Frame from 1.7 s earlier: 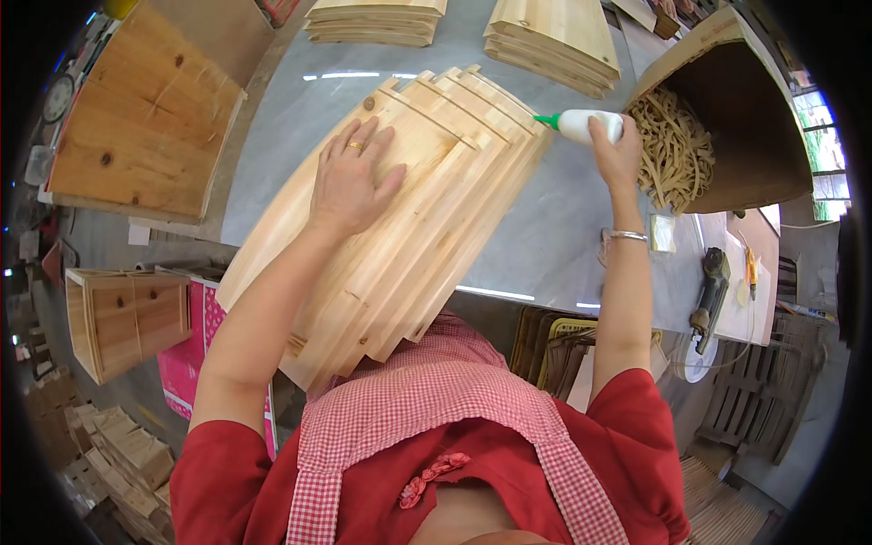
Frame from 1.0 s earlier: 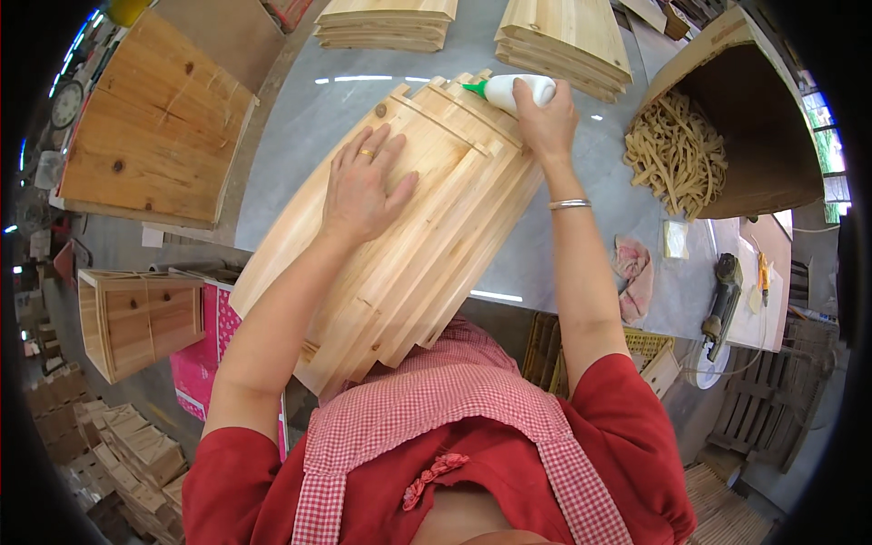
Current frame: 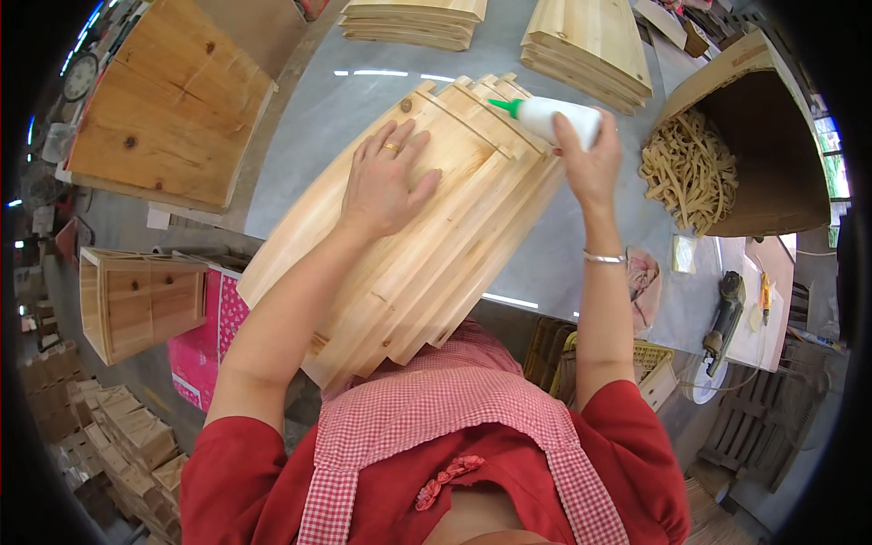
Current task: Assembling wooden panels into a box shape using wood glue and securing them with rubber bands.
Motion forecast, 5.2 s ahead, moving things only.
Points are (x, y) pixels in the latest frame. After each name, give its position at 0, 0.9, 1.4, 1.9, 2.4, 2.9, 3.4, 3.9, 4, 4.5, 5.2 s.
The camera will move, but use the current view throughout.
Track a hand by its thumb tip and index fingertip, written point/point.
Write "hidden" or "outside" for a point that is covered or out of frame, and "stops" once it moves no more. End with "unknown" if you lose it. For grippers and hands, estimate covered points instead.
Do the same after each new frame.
white glue bottle with green nozzle: (553, 120) (584, 156) (479, 101) (581, 196) (579, 195) (497, 296) (408, 388) (533, 281) (586, 241) (598, 195) (481, 337)
left hand: (434, 175)/(423, 136) (434, 174)/(423, 135) (434, 175)/(420, 135) (432, 170)/(418, 131) (402, 189)/(402, 156) (410, 192)/(398, 179) (410, 187)/(395, 180) (408, 186)/(405, 153) (404, 187)/(402, 154) (402, 190)/(401, 158) (408, 189)/(401, 163)
right hand: (553, 117)/(580, 109) (582, 155)/(608, 142) (473, 104)/(501, 80) (590, 194)/(604, 188) (595, 194)/(597, 197) (506, 300)/(522, 284) (413, 394)/(433, 363) (546, 293)/(553, 275) (604, 250)/(601, 242) (612, 194)/(610, 198) (488, 342)/(510, 321)

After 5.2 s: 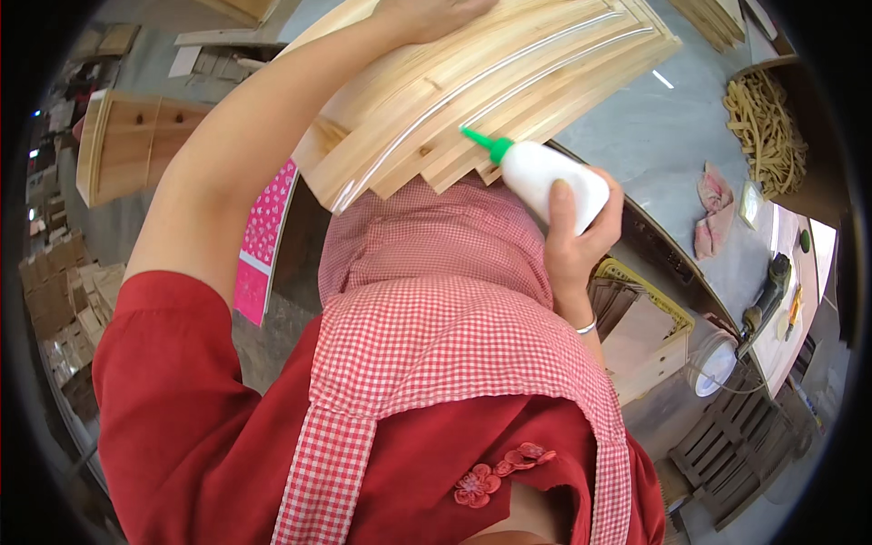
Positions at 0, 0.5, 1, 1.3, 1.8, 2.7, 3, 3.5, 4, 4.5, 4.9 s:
white glue bottle with green nozzle: (548, 180) (473, 214) (699, 126) (696, 99) (681, 116) (531, 213) (588, 201) (722, 142) (723, 93) (721, 102) (660, 164)
tapered wooden panel with brown streak: (409, 75) (409, 75) (409, 75) (409, 75) (409, 75) (409, 75) (409, 75) (414, 47) (422, 42) (422, 41) (409, 40)
tapered wooden panel with V-shaped knot: (470, 104) (470, 104) (470, 104) (470, 104) (470, 104) (470, 104) (470, 104) (494, 82) (507, 70) (507, 65) (492, 60)
tapered wooden panel with pinkish stripe: (511, 109) (511, 109) (511, 109) (511, 109) (511, 109) (511, 109) (511, 109) (537, 90) (552, 78) (547, 77) (538, 74)
tapered pale wooden panel: (552, 109) (552, 109) (552, 109) (552, 109) (552, 109) (552, 109) (552, 109) (575, 96) (592, 85) (588, 83) (582, 83)
left hand: outside outside (479, 1)/outside (478, 3)/outside (480, 1)/outside (492, 0)/outside (205, 36)/(216, 27) (409, 140)/(437, 139) (448, 171)/(450, 145) (447, 168)/(449, 138) (471, 166)/(462, 132)
right hand: (558, 184)/(585, 172) (476, 219)/(509, 188) (712, 135)/(705, 137) (709, 103)/(704, 114) (690, 118)/(694, 130) (538, 219)/(567, 198) (605, 209)/(612, 191) (736, 154)/(725, 154) (734, 95)/(729, 107) (730, 100)/(733, 112) (670, 166)/(690, 162)

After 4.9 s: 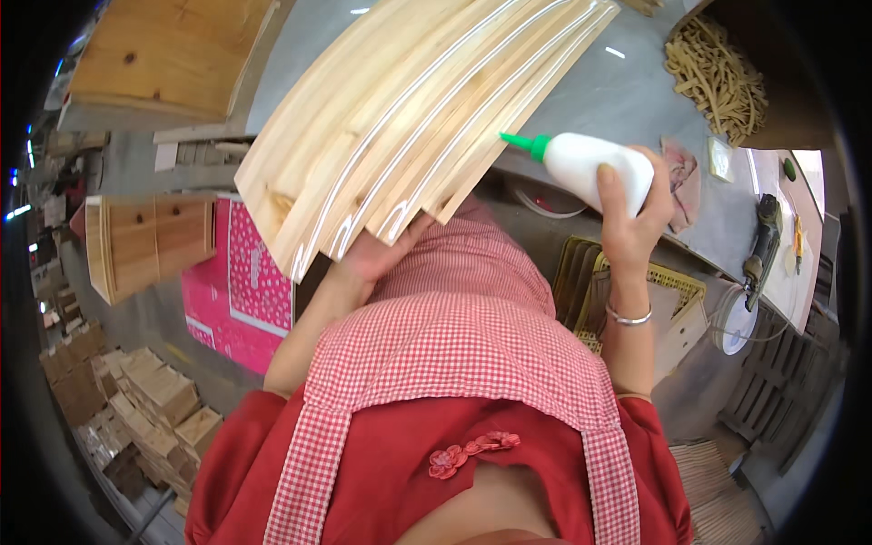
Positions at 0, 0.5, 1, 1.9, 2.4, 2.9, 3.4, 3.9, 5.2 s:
white glue bottle with green nozzle: (591, 169) (541, 221) (688, 209) (723, 223) stops
tapered wooden panel with brown streak: (343, 116) (331, 135) (340, 99) (352, 114) (265, 55) (212, 100) (275, 58) (323, 58) (291, 96)
tapered wooden panel with V-shaped knot: (416, 117) (399, 140) (426, 98) (408, 148) (405, 111) hidden hidden hidden hidden
tapered wooden panel with pinkish stripe: (461, 116) (445, 133) (470, 96) (384, 154) stops
tapered pale wooden panel: (501, 112) (490, 124) (505, 93) (493, 136) (493, 136) (493, 136) (493, 136) hidden (503, 116)
left hand: (428, 217)/(416, 184) (404, 193)/(413, 175) (414, 210)/(400, 176) (251, 195)/(284, 164) (190, 241)/(213, 176) (195, 311)/(202, 260) (209, 255)/(231, 192) (242, 214)/(274, 151) (237, 247)/(251, 190)
right hand: (604, 165)/(627, 152) (554, 224)/(578, 195) (696, 226)/(706, 216) (593, 177)/(584, 166) (284, 228)/(249, 188) unknown

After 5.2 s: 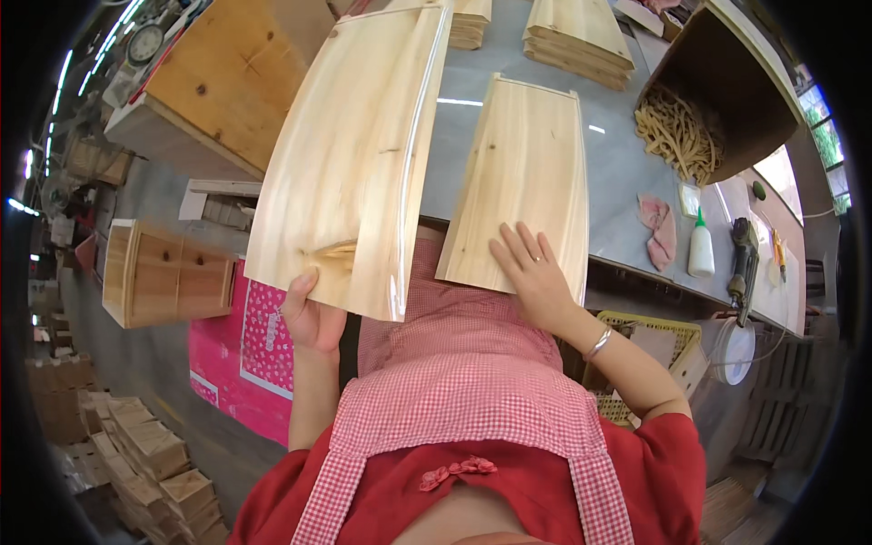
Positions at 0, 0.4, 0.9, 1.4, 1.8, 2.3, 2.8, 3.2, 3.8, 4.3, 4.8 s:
tapered wooden panel with brown streak: (354, 161) (375, 145) (430, 159) (385, 133) (394, 124) (386, 131) (411, 150) (426, 148) (423, 153) (429, 159) (431, 152)
small square plywood board: (651, 349) (651, 349) (651, 349) (651, 349) (651, 349) (650, 367) (762, 285) (565, 60) (538, 60) (538, 54) (535, 53)
left hand: (310, 273)/(321, 231) (373, 232)/(351, 200) (438, 253)/(431, 235) (383, 240)/(368, 224) (369, 225)/(351, 216) (365, 227)/(351, 217) (413, 243)/(405, 224) (423, 236)/(416, 218) (423, 246)/(415, 226) (435, 256)/(424, 230) (436, 265)/(431, 240)
right hand: (516, 281)/(494, 241) (511, 271)/(482, 233) (510, 274)/(481, 232) (652, 220)/(659, 214) (642, 311)/(663, 305) (628, 393)/(637, 386) (765, 332)/(769, 322) (605, 59)/(602, 55) (574, 52)/(572, 50) (544, 45)/(558, 37) (539, 43)/(555, 39)

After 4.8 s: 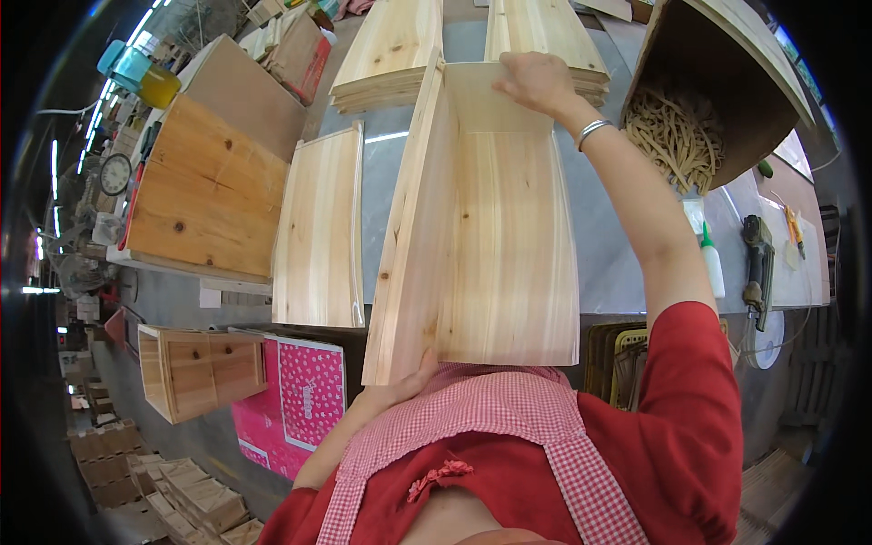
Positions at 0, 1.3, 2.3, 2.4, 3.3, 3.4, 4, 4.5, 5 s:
tapered wooden panel with brown streak: (416, 225) (424, 227) (451, 237) (459, 235) (460, 232) (460, 232) (460, 232) (460, 232) (441, 288)
tapered wooden panel with V-shaped knot: (756, 48) (707, 252) (595, 247) (588, 245) (590, 368) stops
tapered wooden panel with pinkish stripe: (320, 228) (320, 228) (320, 228) (320, 228) (328, 228) (317, 236) (387, 83) (568, 184) (528, 197)
small square plywood board: (496, 98) (502, 96) (513, 88) (511, 86) (489, 106) (489, 106) hidden hidden hidden
left hand: (432, 358)/(425, 333) (416, 55)/(413, 56) (452, 63)/(452, 64) (451, 65)/(450, 66) (300, 302)/(321, 294) (292, 291)/(304, 275) (399, 329)/(367, 279) (448, 402)/(391, 348) (399, 363)/(376, 301)
right hand: (498, 84)/(514, 73) (690, 342)/(704, 324) (596, 348)/(614, 325) (595, 349)/(617, 324) (728, 303)/(727, 263) (741, 303)/(741, 257) (540, 411)/(400, 410) (619, 361)/(599, 322) (576, 338)/(553, 298)

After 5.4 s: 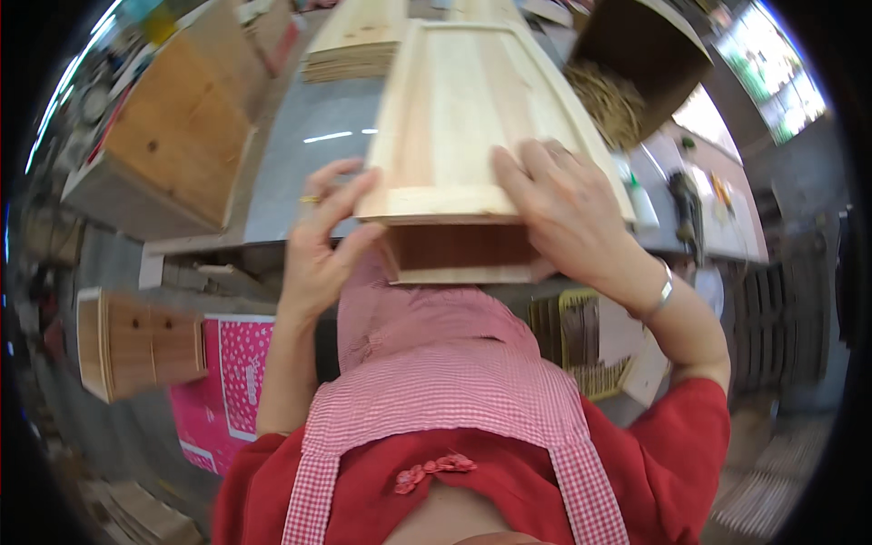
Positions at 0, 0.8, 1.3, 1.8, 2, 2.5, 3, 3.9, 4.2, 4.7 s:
tapered wooden panel with brown streak: (381, 245) (366, 254) (374, 270) (366, 280) hidden hidden hidden (380, 251) stops
tapered wooden panel with V-shaped knot: (548, 262) (548, 262) (566, 260) (558, 268) hidden hidden hidden hidden (564, 249) (564, 249)
tapered wooden panel with pinkish stripe: (477, 129) (480, 141) (474, 134) (464, 144) (459, 151) (452, 159) (457, 154) (482, 145) stops
tapered pale wooden panel: (461, 256) (461, 256) (461, 256) (465, 277) hidden hidden hidden (462, 261) stops
tan rubber band: hidden hidden hidden hidden hidden hidden (612, 73) (444, 266) (464, 183) (457, 180)
left hand: (375, 228)/(369, 174) (362, 230)/(362, 184) (373, 242)/(362, 187) (395, 85)/(381, 72) (403, 92)/(395, 72) (400, 94)/(386, 77) (402, 93)/(391, 74) (374, 306)/(338, 314) (281, 235)/(256, 251) (335, 283)/(350, 262)
right hand: (529, 191)/(521, 163) (609, 227)/(628, 182) (606, 236)/(609, 199) (565, 105)/(557, 82) (563, 110)/(552, 89) (592, 127)/(596, 124) (620, 68)/(623, 70) (545, 336)/(543, 295) (684, 197)/(685, 221) (567, 259)/(567, 248)

